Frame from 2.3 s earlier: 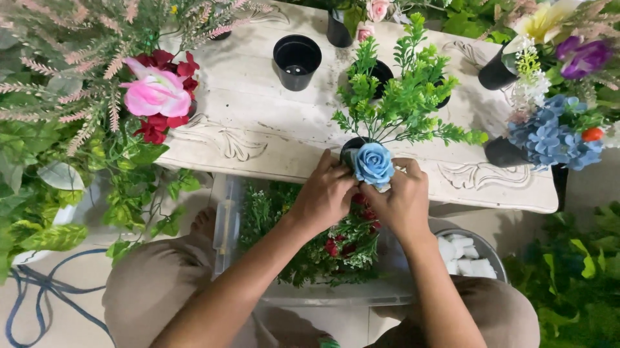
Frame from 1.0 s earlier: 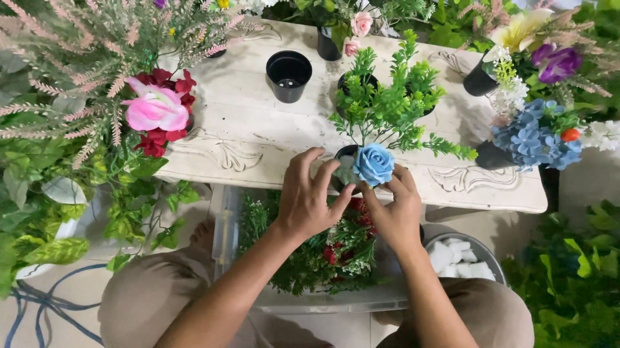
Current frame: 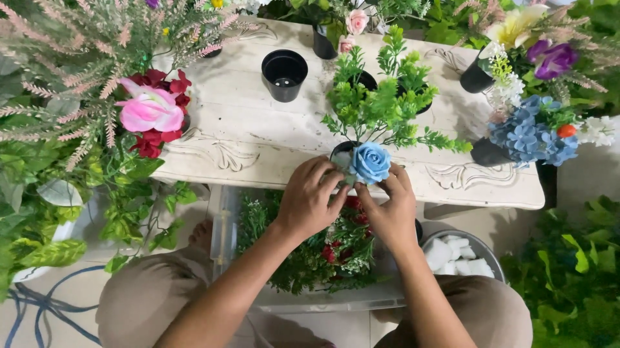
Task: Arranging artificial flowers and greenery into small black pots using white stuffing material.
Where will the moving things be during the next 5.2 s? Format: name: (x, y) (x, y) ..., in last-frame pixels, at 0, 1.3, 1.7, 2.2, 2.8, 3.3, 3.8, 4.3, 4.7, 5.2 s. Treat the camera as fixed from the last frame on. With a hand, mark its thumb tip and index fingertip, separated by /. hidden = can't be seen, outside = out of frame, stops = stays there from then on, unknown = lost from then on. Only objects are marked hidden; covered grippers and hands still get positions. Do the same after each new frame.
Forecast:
white-tipped dark greenery bunch: (353, 244) (353, 237) (356, 237) (359, 231) (349, 221) (343, 222) (318, 245) stops
red artificial flower bunch: (351, 227) (351, 227) (351, 227) (351, 227) (351, 227) (351, 227) (351, 227) (359, 219) stops
left hand: (349, 183)/(343, 177) (348, 179)/(354, 173) (351, 180)/(354, 171) (353, 181)/(357, 170) (352, 181)/(357, 169) (352, 180)/(356, 169) (353, 183)/(358, 170) (354, 188)/(358, 170) (353, 192)/(361, 165) (347, 186)/(357, 165)
right hand: (358, 184)/(370, 175) (384, 236)/(383, 223) (399, 234)/(398, 237) (396, 250)/(398, 243) (384, 251)/(384, 243) (377, 253)/(378, 245) (372, 256)/(370, 249) (355, 259)/(346, 240) (356, 246)/(359, 238) (366, 246)/(364, 234)

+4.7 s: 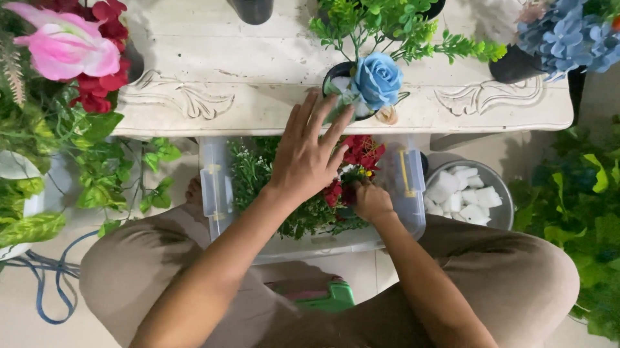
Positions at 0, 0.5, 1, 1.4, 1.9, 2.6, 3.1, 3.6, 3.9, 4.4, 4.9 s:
black pot with blue rose and greenery: (351, 91) (348, 93) (348, 90) (346, 89) (345, 90) (348, 88) (362, 92) (361, 85) (350, 54) stops
white-tipped dark greenery bunch: (305, 208) (305, 208) (305, 208) (305, 208) (305, 208) (309, 193) (305, 194) (315, 182) (321, 181) (326, 174) (325, 169)
red artificial flower bunch: (355, 166) (357, 170) (361, 168) (367, 167) (371, 166) (358, 170) stops
left hand: (347, 141)/(354, 106) (339, 133)/(349, 106) (341, 132)/(351, 103) (338, 133)/(352, 101) (333, 135)/(351, 102) (328, 135)/(346, 98) (319, 136)/(349, 104) (335, 126)/(346, 101) (340, 133)/(342, 109) (331, 149)/(330, 144) (284, 163)/(287, 150)
right hand: (356, 198)/(360, 189) (367, 197)/(365, 184) (365, 194)/(375, 183) (372, 187)/(379, 176) (332, 223)/(332, 205) (316, 210)/(310, 189) (301, 213)/(298, 203) (313, 203)/(312, 197) (314, 205)/(313, 196) (331, 190)/(328, 185) (352, 177)/(354, 172)

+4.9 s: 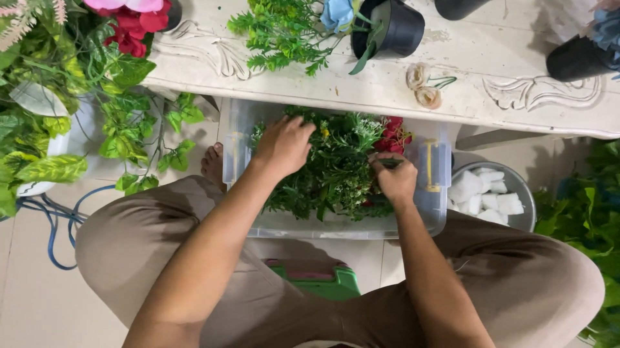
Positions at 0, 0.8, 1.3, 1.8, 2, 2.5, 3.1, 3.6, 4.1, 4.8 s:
left hand: (307, 143)/(311, 130) (260, 176)/(259, 176) (292, 177)/(289, 167) (296, 155)/(295, 162) (300, 153)/(295, 164) (283, 165)/(275, 172) (272, 184)/(277, 182) (278, 196)/(285, 194) (288, 159)/(284, 148) (308, 135)/(306, 113)
right hand: (373, 166)/(376, 160) (371, 165)/(377, 162) (359, 169)/(360, 163) (316, 186)/(316, 179) (304, 205)/(305, 192) (335, 168)/(332, 163) (315, 199)/(318, 191) (312, 205)/(314, 200) (318, 193)/(317, 187) (318, 179)/(320, 163)

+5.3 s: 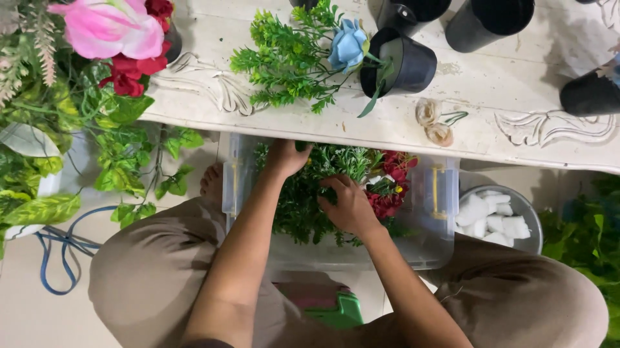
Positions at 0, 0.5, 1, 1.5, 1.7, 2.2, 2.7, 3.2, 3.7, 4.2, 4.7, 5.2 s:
black pot with blue rose and greenery: (400, 65) (400, 65) (400, 65) (400, 65) (400, 65) (400, 65) (400, 65) (400, 65) (400, 65) (398, 68) (396, 77) (366, 115)
bright green leafy sprig: hidden hidden hidden (349, 187) (348, 194) (342, 196) (406, 130) (423, 123) (456, 108) (500, 104) (500, 101) (526, 93)
left hand: (307, 146)/(296, 132) (308, 148)/(303, 137) (312, 137)/(311, 135) (347, 181)/(350, 176) (356, 205)/(361, 196) (344, 194)/(351, 184) (372, 225)/(369, 232) (384, 216)/(387, 204) (407, 191)/(407, 187) (386, 129)/(379, 95) (397, 128)/(386, 104) (355, 140)/(341, 148)
right hand: (322, 199)/(321, 183) (323, 203)/(321, 188) (335, 200)/(329, 185) (354, 189)/(358, 169) (354, 193)/(360, 173) (372, 193)/(384, 197) (436, 171)/(419, 170) (436, 181)/(425, 173) (426, 176)/(411, 180) (445, 163)/(430, 156) (440, 163)/(426, 154) (452, 159)/(440, 149)

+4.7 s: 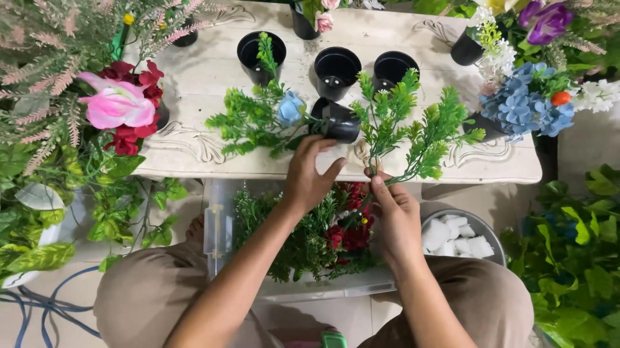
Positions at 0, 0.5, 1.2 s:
black pot with blue rose and greenery: (335, 121) (315, 149) (320, 158)
bright green leafy sprig: (409, 130) (422, 123) (438, 127)
left hand: (346, 158)/(335, 141) (314, 170)/(302, 178) (323, 178)/(320, 173)
right hand: (377, 180)/(369, 175) (383, 175)/(377, 169) (387, 174)/(390, 163)

